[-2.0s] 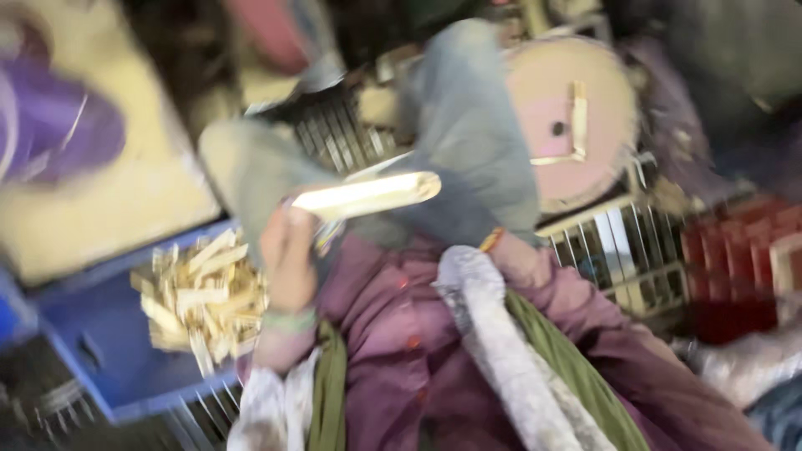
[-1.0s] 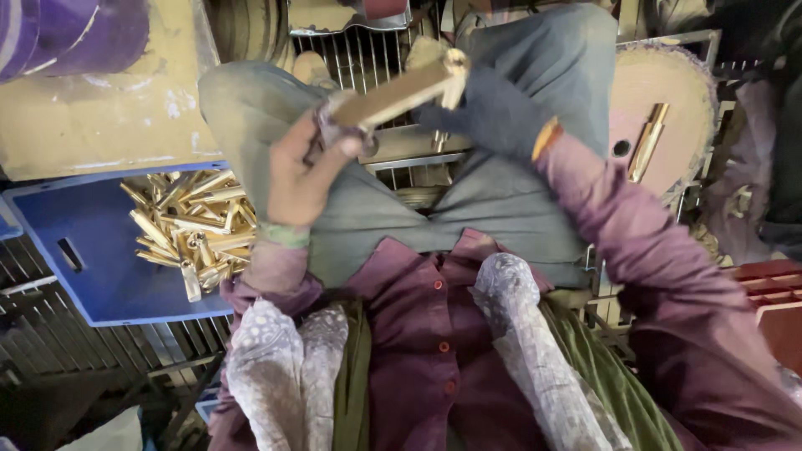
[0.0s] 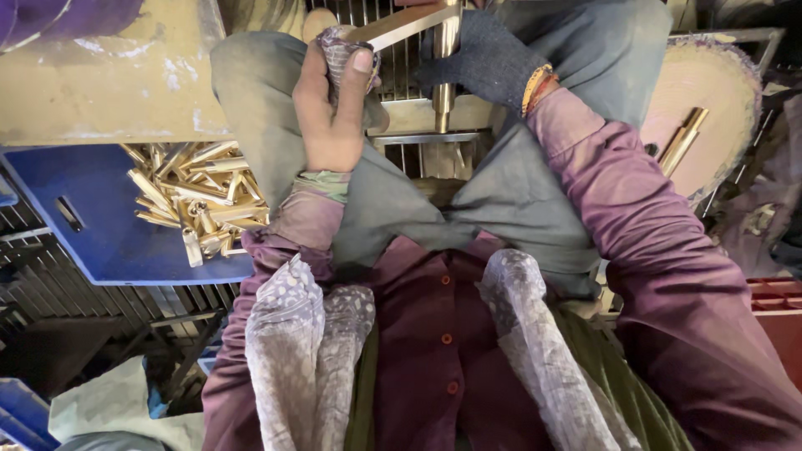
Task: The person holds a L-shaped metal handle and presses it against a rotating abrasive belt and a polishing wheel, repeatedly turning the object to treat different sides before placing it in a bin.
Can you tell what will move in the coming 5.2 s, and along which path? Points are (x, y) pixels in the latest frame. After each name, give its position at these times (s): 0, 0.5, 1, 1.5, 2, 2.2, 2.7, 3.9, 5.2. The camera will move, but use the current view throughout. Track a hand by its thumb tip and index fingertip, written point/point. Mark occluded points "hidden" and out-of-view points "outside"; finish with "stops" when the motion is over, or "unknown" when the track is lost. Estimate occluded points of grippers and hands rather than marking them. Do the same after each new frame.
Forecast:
L-shaped brass handle: (416, 23) (417, 24) (421, 20) (420, 21) (438, 123) (444, 166) (455, 173) (429, 6) (454, 11)
small patterned cloth rag: (341, 53) (333, 48) (354, 45) (375, 40) (359, 92) (345, 150) (352, 173) (358, 34) hidden
left hand: (362, 56)/(359, 48) (344, 45)/(353, 40) (331, 25)/(354, 31) (354, 19)/(375, 26) (355, 107)/(368, 85) (365, 175)/(370, 137) (371, 199)/(373, 147) (350, 21)/(363, 18) (369, 25)/(380, 20)
right hand: (422, 74)/(427, 68) (422, 77)/(437, 74) (416, 76)/(435, 76) (405, 79)/(424, 74) (444, 175)/(459, 138) (465, 191)/(473, 149) (472, 193)/(479, 163) (434, 52)/(446, 48) (463, 68)/(471, 52)

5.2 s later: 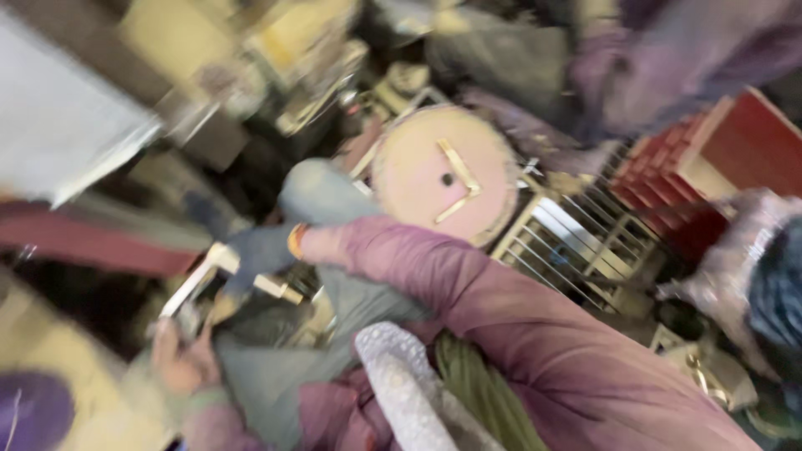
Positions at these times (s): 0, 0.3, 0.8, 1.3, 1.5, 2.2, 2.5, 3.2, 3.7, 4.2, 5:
L-shaped brass handle: (203, 273) (232, 305) (250, 345) (253, 351) (241, 329) (207, 274) (193, 282) (190, 290) (201, 278) (207, 263) (184, 285)
small patterned cloth rag: hidden (202, 341) (190, 397) (192, 424) (186, 402) (194, 317) (182, 325) (182, 333) (192, 318) (198, 305) (172, 332)
left hand: (163, 329)/(170, 318) (185, 341)/(187, 316) (212, 391)/(199, 365) (224, 425)/(194, 390) (215, 402)/(193, 371) (182, 316)/(190, 300) (169, 330)/(175, 314) (170, 335)/(176, 321) (181, 321)/(186, 310) (185, 308)/(190, 298) (164, 331)/(170, 320)
right hand: (230, 295)/(233, 279) (279, 329)/(252, 299) (280, 360)/(259, 337) (277, 341)/(250, 327) (265, 326)/(247, 310) (213, 288)/(220, 283) (202, 292)/(212, 290) (199, 298)/(212, 297) (207, 286)/(218, 283) (209, 277)/(219, 274) (190, 295)/(200, 290)

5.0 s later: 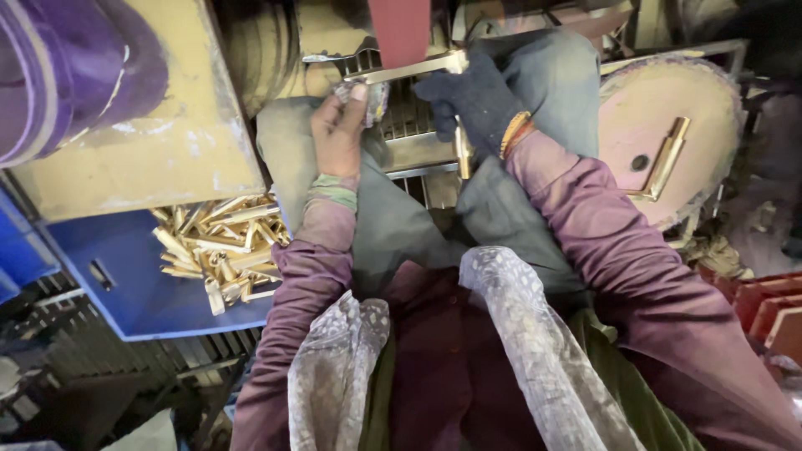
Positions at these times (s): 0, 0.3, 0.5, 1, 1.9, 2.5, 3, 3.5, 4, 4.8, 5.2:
L-shaped brass handle: (419, 68) (452, 60) (411, 68) (420, 64) (465, 58) (440, 61) (422, 196) (442, 212) (440, 185) (420, 86) (411, 85)
small patterned cloth rag: (366, 98) (400, 93) (360, 98) (372, 97) (414, 88) (390, 91) (391, 151) (389, 170) (375, 156) (383, 99) (373, 99)
left hand: (363, 91)/(371, 84) (389, 82)/(396, 80) (357, 91)/(367, 86) (363, 89)/(371, 82) (398, 80)/(405, 74) (380, 82)/(392, 77) (389, 160)/(405, 141) (397, 193)/(410, 159) (381, 169)/(394, 142) (371, 86)/(383, 80) (363, 84)/(378, 79)
right hand: (425, 85)/(434, 88) (449, 80)/(456, 86) (419, 87)/(425, 91) (425, 82)/(435, 88) (458, 78)/(468, 86) (441, 82)/(448, 88) (397, 265)/(407, 237) (429, 282)/(427, 250) (438, 249)/(434, 213) (402, 125)/(406, 123) (385, 114)/(382, 107)

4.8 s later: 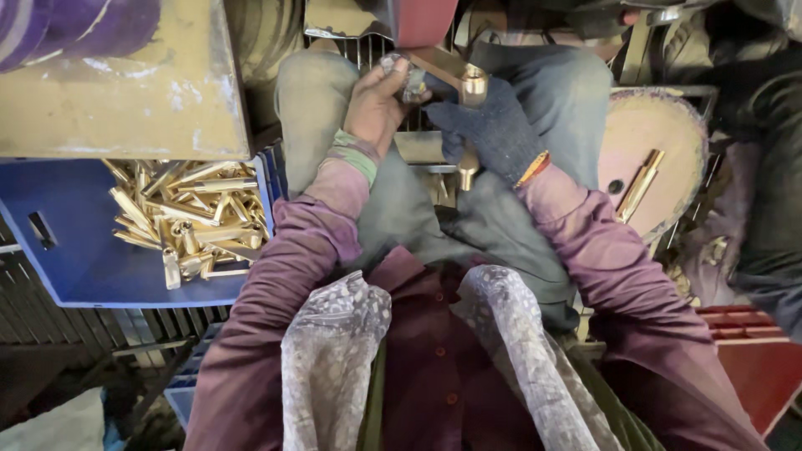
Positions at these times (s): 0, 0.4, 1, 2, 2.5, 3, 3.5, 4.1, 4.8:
L-shaped brass handle: (454, 73) (443, 70) (432, 72) (448, 65) (475, 184) (467, 211) (466, 217) (459, 173) (438, 60)
small patterned cloth rag: (409, 80) (395, 78) (382, 77) (402, 71) (406, 158) (417, 167) (428, 164) (407, 131) (400, 61)
left hand: (399, 64)/(411, 60) (388, 61)/(403, 59) (377, 63)/(392, 60) (397, 50)/(409, 48) (421, 177)/(430, 146) (426, 191)/(436, 153) (436, 187)/(456, 158) (413, 149)/(433, 126) (398, 45)/(414, 43)
right hand: (435, 111)/(437, 109) (419, 96)/(414, 88) (407, 101)/(406, 102) (423, 96)/(419, 90) (470, 228)/(471, 186) (441, 268)/(442, 220) (423, 281)/(425, 252) (448, 251)/(438, 224) (415, 95)/(420, 99)

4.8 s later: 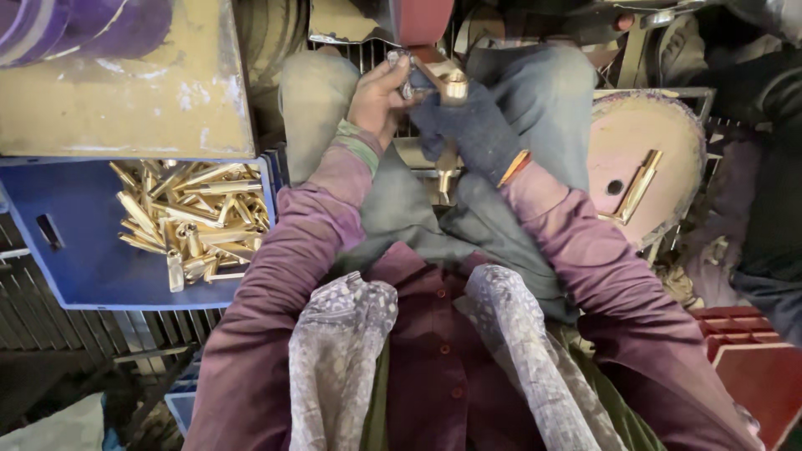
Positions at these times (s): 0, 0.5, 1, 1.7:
L-shaped brass handle: (442, 75) (436, 79) (421, 80) (423, 75)
small patterned cloth rag: (403, 75) (396, 73) (387, 69) (389, 60)
right hand: (420, 113)/(425, 117) (406, 108)/(410, 110) (393, 111)/(395, 111) (394, 103)/(399, 102)

